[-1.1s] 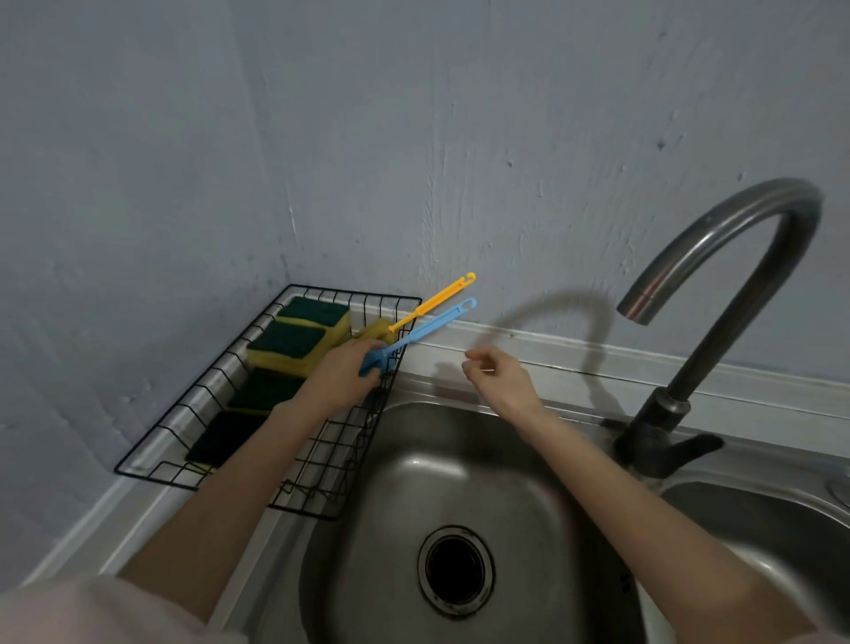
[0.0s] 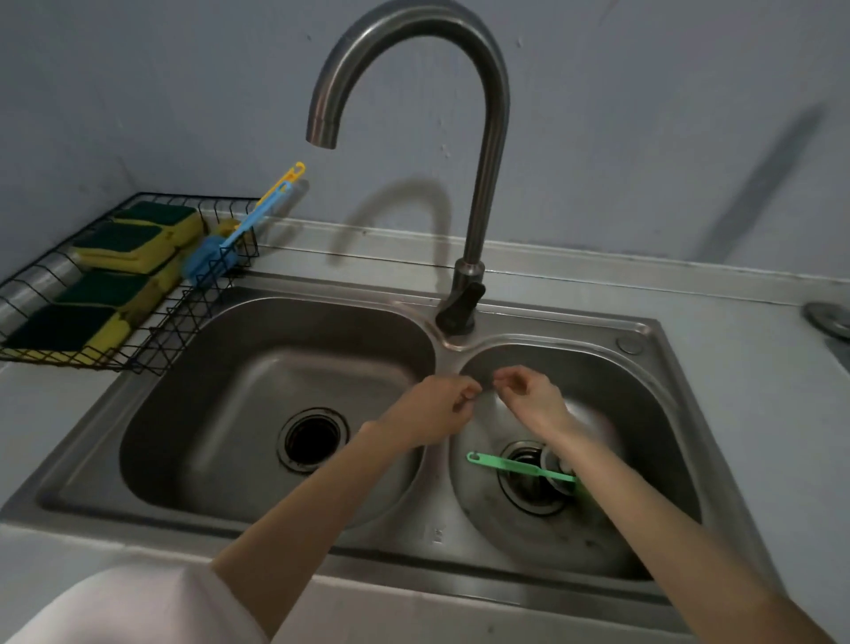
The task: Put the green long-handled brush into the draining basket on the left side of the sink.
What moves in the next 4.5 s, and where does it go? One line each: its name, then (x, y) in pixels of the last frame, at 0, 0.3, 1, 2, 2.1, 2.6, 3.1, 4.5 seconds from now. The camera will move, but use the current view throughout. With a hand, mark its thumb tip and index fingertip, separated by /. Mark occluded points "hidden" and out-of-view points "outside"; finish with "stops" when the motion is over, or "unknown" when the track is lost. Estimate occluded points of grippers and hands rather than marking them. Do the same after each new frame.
green long-handled sponge brush: (547, 474) (547, 474) (558, 470) (451, 369) (428, 365) (237, 325) (66, 224) (205, 257)
left hand: (467, 400)/(477, 386) (510, 437)/(512, 425) (513, 463)/(518, 456) (387, 343)/(390, 339) (356, 339)/(360, 334) (178, 287)/(188, 274) (125, 294)/(139, 262) (182, 297)/(188, 266)
right hand: (500, 386)/(492, 375) (546, 435)/(538, 421) (550, 470)/(541, 465) (448, 372)/(440, 361) (420, 367)/(415, 355) (259, 331)/(259, 315) (97, 234)/(104, 225) (229, 261)/(230, 264)

